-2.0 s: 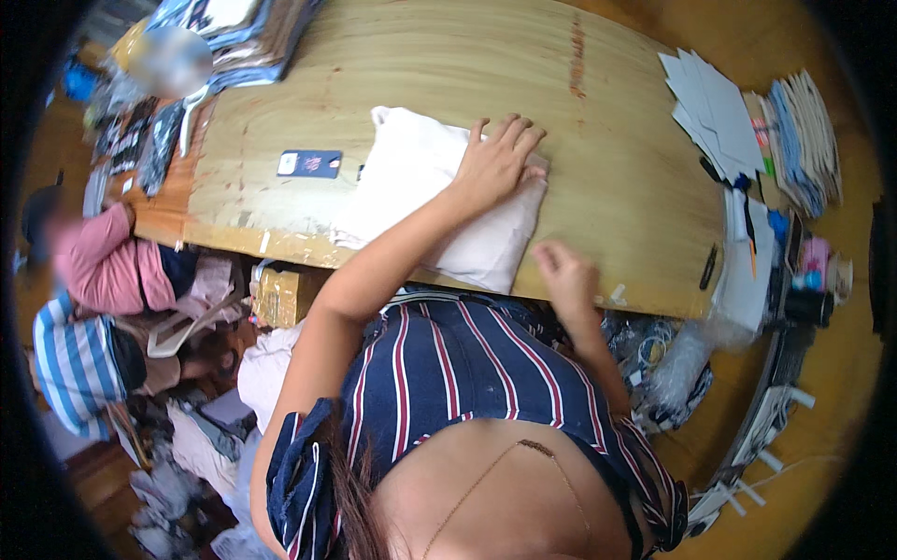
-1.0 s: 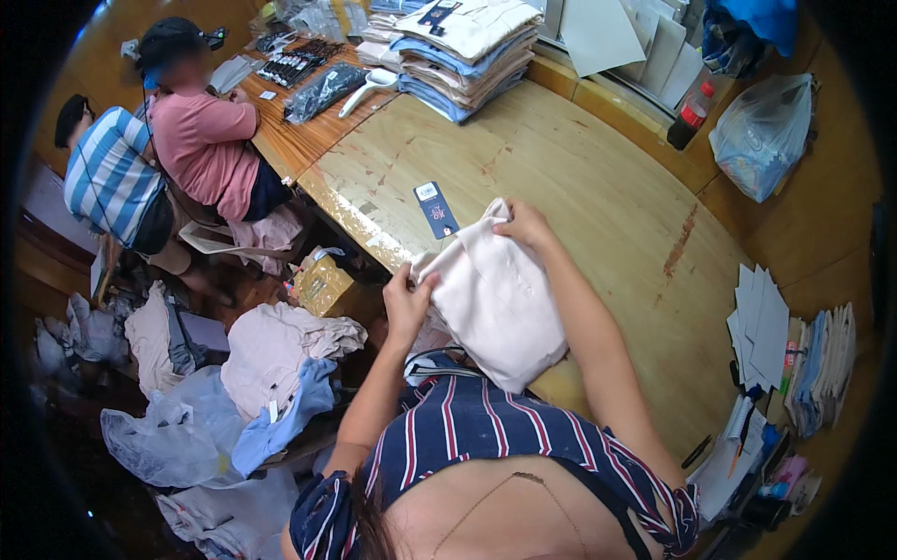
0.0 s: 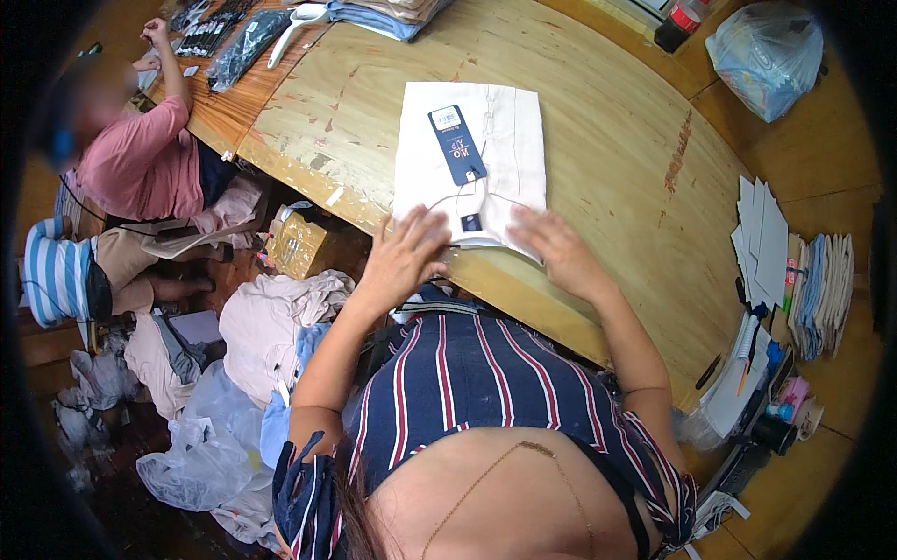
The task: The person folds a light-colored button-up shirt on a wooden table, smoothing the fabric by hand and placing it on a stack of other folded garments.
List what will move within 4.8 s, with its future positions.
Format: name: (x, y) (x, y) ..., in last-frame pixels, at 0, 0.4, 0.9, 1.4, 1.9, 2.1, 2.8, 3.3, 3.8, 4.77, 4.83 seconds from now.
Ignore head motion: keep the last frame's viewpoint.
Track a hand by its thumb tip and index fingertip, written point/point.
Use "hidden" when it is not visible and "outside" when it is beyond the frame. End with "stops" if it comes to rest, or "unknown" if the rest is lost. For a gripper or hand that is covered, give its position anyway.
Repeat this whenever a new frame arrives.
folded pale pink shirt with tag: (469, 165) (471, 167) (475, 177) (465, 167) (450, 151) (460, 41) outside outside stops
pale pink long-sleeved button-up shirt: (273, 329) (273, 329) (273, 329) (273, 329) (273, 329) (273, 329) (273, 329) (273, 329) (273, 329) (253, 326) (239, 331)
left hand: (438, 264)/(447, 232) (432, 196)/(423, 178) (428, 235)/(384, 201) (415, 228)/(385, 185) (375, 202)/(370, 139) (357, 110)/(371, 72) outside outside (185, 297)/(157, 282) (261, 315)/(262, 318) (244, 319)/(243, 322)
right hand: (548, 248)/(519, 239) (517, 227)/(516, 218) (572, 217)/(567, 217) (522, 220)/(508, 212) (487, 230)/(492, 209) (505, 142)/(509, 122) outside (578, 214)/(605, 196) (552, 230)/(557, 197) (424, 345)/(407, 327) (401, 339)/(384, 317)

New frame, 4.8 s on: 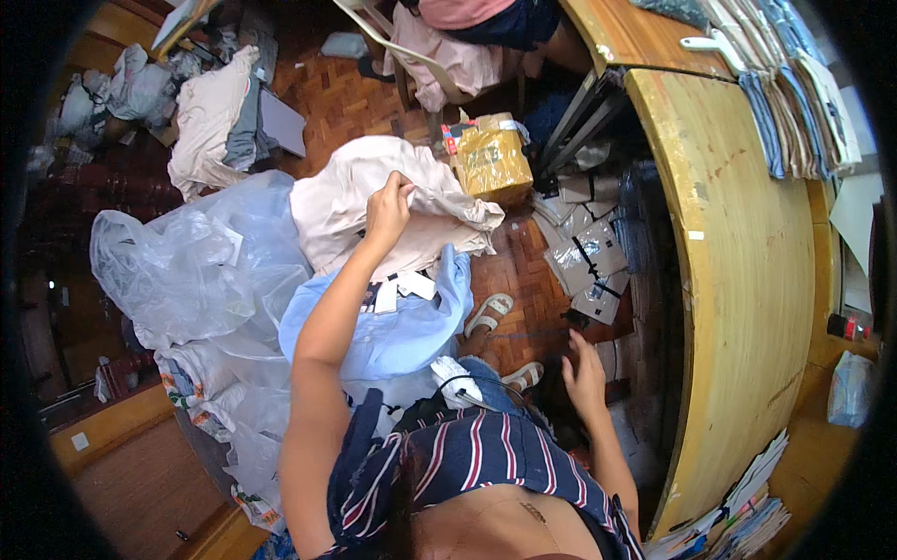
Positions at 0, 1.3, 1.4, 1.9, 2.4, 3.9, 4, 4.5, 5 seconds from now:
pale pink long-sleeved button-up shirt: (390, 193) hidden hidden (737, 409) (735, 392) (733, 375) (738, 382) (733, 380) (724, 377)

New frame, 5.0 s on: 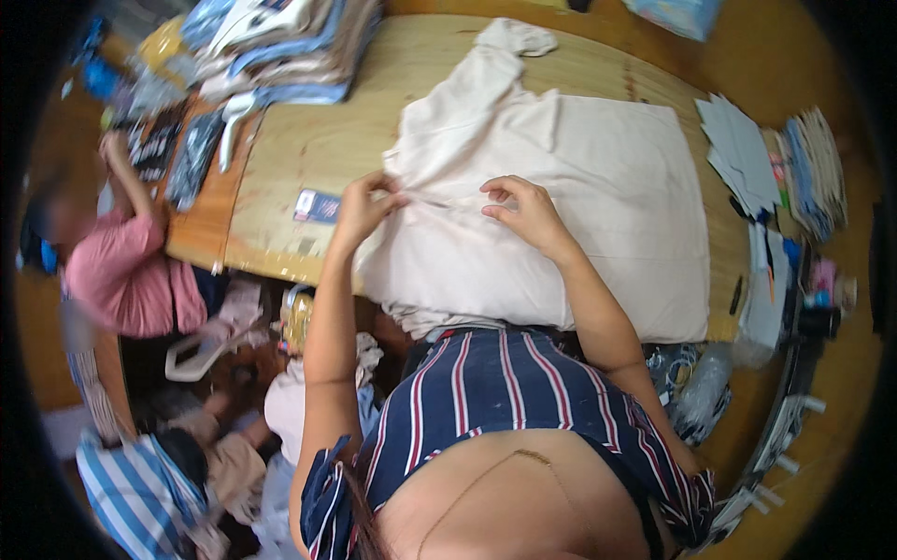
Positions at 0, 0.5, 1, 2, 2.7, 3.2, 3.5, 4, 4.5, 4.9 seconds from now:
pale pink long-sleeved button-up shirt: (547, 217) (555, 212) (657, 105) (543, 152) (547, 195) (555, 209) (555, 190) (555, 190) (537, 193) (550, 194)
left hand: (399, 195)/(392, 188) (418, 134)/(406, 135) (224, 9)/outside (347, 192)/(341, 179) (402, 229)/(386, 199) (409, 127)/(401, 105) (392, 119)/(382, 96) (335, 193)/(319, 189) (355, 134)/(347, 133) (359, 130)/(349, 127)
right hand: (495, 205)/(498, 189) (673, 146)/(689, 153) (812, 120)/(810, 99) (715, 283)/(714, 276) (681, 263)/(697, 244) (667, 162)/(682, 147) (706, 158)/(708, 144) (736, 181)/(739, 179) (685, 157)/(690, 163) (701, 165)/(702, 164)

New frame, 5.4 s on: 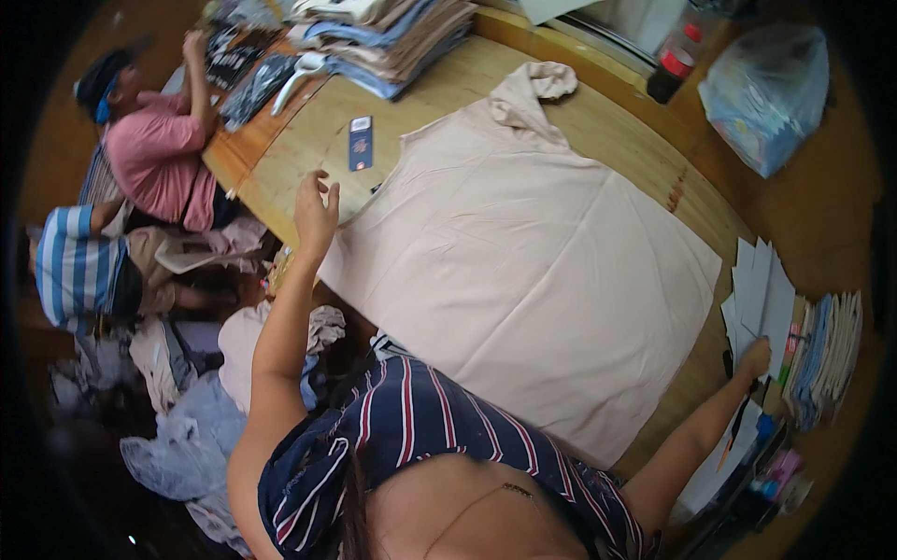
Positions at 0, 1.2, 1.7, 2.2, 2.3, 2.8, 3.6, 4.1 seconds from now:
pale pink long-sleeved button-up shirt: (526, 273) (526, 273) (526, 273) (549, 279) (544, 267) (539, 264) (481, 300) (465, 300)
cardboard folding sheet: (767, 308) (430, 249) (432, 240) (394, 202) stops
left hand: (337, 185)/(327, 174) (396, 265)/(388, 234) (398, 264)/(389, 235) (427, 176)/(428, 166) (472, 125)/(479, 118) (479, 86)/(480, 80) (361, 272)/(365, 255) (367, 272)/(372, 255)
right hand: (759, 341)/(766, 338) (553, 231)/(550, 226) (542, 232)/(539, 226) (716, 270)/(719, 267) (726, 275)/(731, 277) (743, 303)/(753, 298) (655, 375)/(659, 367) (500, 138)/(499, 127)

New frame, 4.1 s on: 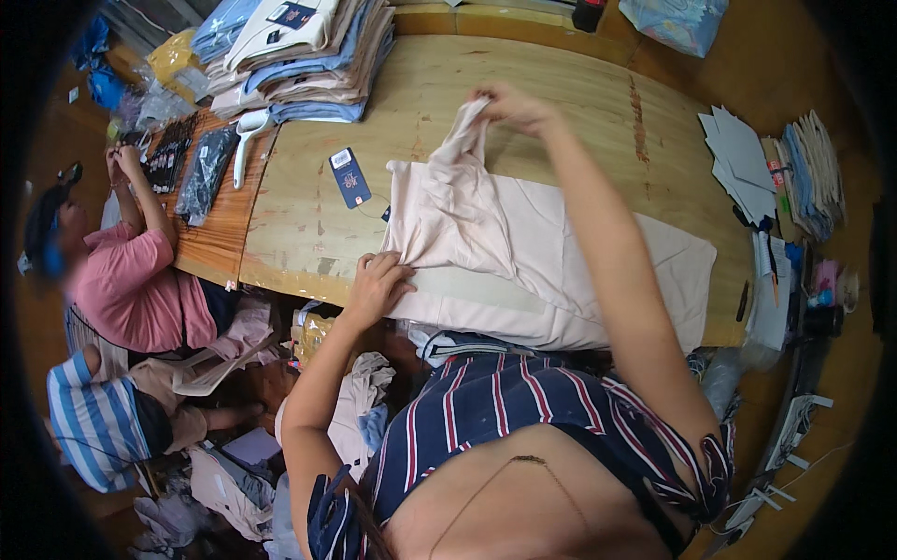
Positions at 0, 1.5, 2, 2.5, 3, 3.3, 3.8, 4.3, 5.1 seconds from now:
pale pink long-sleeved button-up shirt: (533, 259) (543, 264) (540, 230) (539, 230) (556, 254) (555, 232) (555, 244) (537, 282) (576, 264)
left hand: (411, 288)/(409, 270) (455, 225)/(443, 190) (388, 206)/(356, 189) (445, 330)/(429, 304) (414, 357)/(420, 320) (431, 360)/(419, 297) (362, 370)/(337, 327) (350, 248)/(347, 196) (536, 267)/(543, 229)
right hand: (480, 113)/(473, 105) (673, 258)/(688, 241) (665, 239)/(673, 214) (687, 318)/(688, 297) (632, 305)/(636, 286) (635, 294)/(629, 276) (710, 306)/(709, 296) (729, 259)/(725, 249) (702, 267)/(714, 248)

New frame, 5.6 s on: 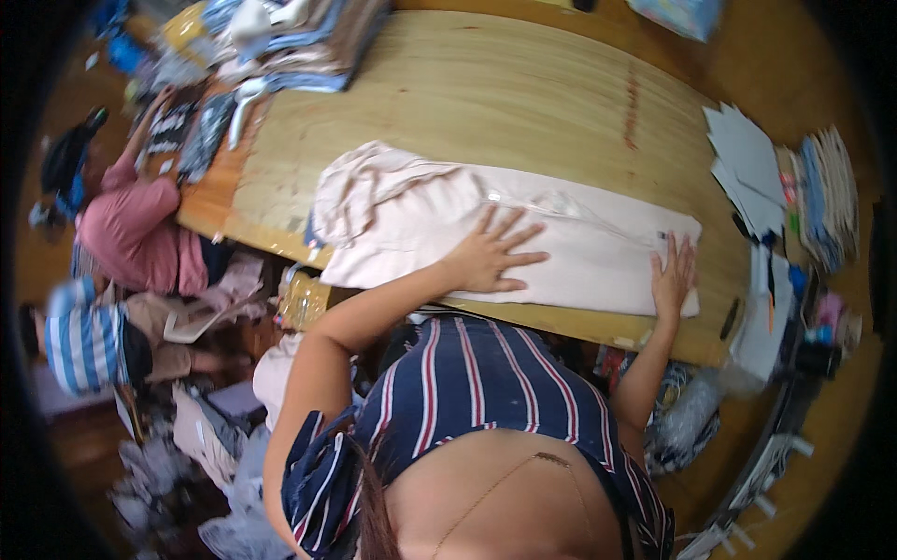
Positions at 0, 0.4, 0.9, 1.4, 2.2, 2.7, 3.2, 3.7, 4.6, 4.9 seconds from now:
pale pink long-sleeved button-up shirt: (505, 235) (479, 229) (473, 212) (466, 214) (509, 236) (514, 238) (479, 228) (454, 216) (423, 209) (406, 207)
left hand: (523, 284)/(544, 253) (372, 273)/(352, 252) (356, 260)/(343, 227) (348, 247)/(351, 213) (342, 253)/(347, 222) (446, 246)/(449, 205) (480, 234)/(489, 195) (511, 298)/(525, 276) (555, 286)/(560, 259) (535, 251)/(528, 229)
right hand: (668, 253)/(684, 232) (439, 210)/(427, 185) (500, 55)/(509, 53) (454, 38)/(458, 33) (641, 282)/(634, 281) (674, 271)/(691, 258) (628, 288)/(653, 292) (564, 252)/(568, 232) (595, 212)/(571, 197) (601, 204)/(587, 187)

